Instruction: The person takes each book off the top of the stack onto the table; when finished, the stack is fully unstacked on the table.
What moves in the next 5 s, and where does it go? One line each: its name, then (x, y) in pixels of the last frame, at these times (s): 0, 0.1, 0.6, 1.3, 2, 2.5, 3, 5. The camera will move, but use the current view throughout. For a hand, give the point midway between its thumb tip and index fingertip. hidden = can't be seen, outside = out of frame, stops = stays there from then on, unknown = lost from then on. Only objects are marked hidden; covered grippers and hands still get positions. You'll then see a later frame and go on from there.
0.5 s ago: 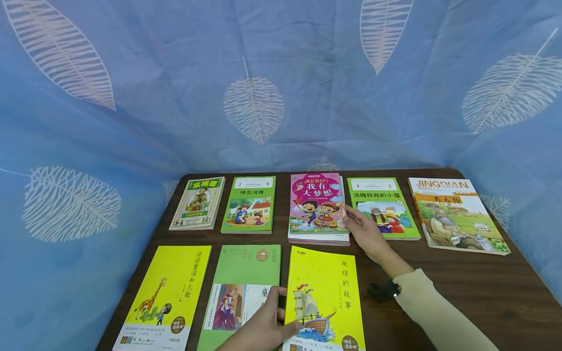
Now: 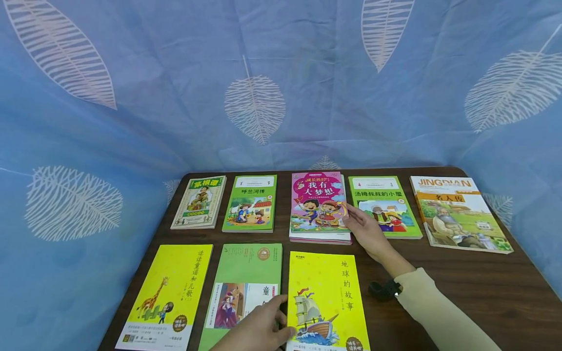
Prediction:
pink book with cartoon children: (319, 203) (319, 203) (319, 203) (319, 201) (321, 202) (324, 202) (338, 213) hidden
left hand: (300, 314) (300, 314) (301, 283) (298, 210) stops
right hand: (351, 210) (350, 210) (350, 211) (349, 211) (351, 211) (356, 210) (377, 220) unknown

